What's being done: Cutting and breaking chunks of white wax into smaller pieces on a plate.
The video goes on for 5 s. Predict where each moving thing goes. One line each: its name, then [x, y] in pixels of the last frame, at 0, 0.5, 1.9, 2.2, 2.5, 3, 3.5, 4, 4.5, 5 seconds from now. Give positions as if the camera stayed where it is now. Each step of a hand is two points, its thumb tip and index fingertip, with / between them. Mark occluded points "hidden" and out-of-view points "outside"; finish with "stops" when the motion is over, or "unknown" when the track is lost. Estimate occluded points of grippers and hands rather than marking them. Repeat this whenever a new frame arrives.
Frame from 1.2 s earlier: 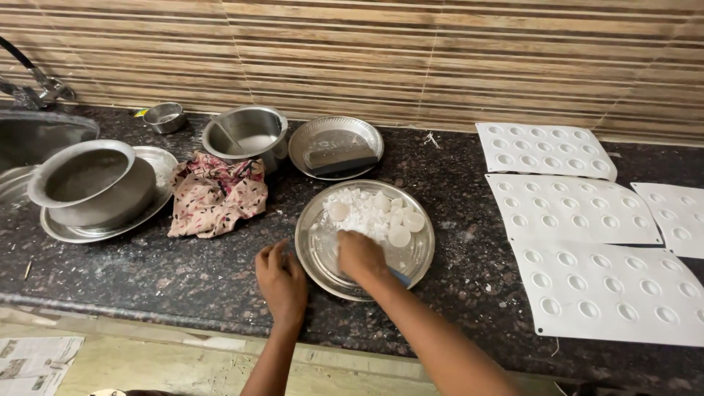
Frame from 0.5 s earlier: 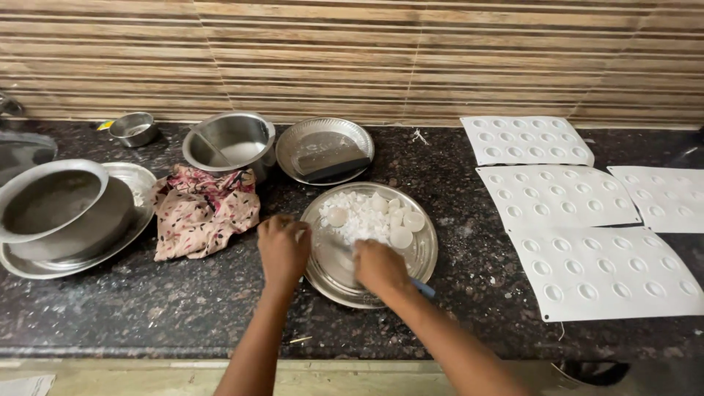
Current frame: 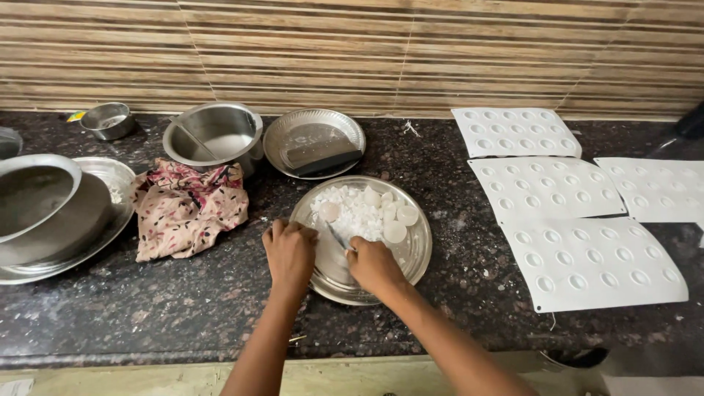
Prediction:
knife with blue handle: [365, 264] [356, 272] [383, 266] [389, 267] [393, 257] [356, 236] [363, 231] [353, 243] [367, 239] [363, 265]
left hand: [315, 237]/[314, 233] [309, 241]/[313, 242] [338, 256]/[340, 244] [322, 227]/[318, 223] [280, 253]/[275, 250] [290, 277]/[291, 275] [262, 267]/[260, 264] [276, 273]/[276, 272] [279, 243]/[272, 246] [312, 244]/[309, 239]
right hand: [350, 255]/[351, 250] [340, 261]/[341, 260] [359, 247]/[359, 251] [367, 262]/[367, 268] [368, 235]/[365, 241] [345, 215]/[337, 224] [357, 213]/[352, 229] [346, 225]/[341, 239] [349, 225]/[348, 236] [348, 253]/[348, 255]

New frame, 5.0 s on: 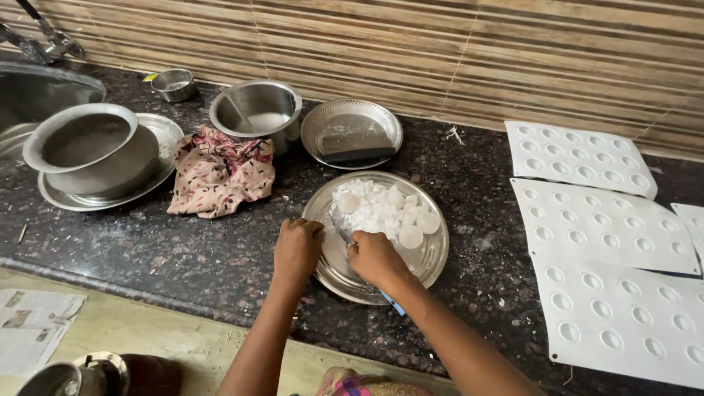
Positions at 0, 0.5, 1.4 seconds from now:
knife with blue handle: [365, 264] [365, 271] [388, 265]
left hand: [321, 233]/[320, 227] [329, 232]/[322, 234] [338, 233]/[338, 229]
right hand: [352, 249]/[353, 251] [350, 255]/[351, 255] [376, 256]/[376, 256]

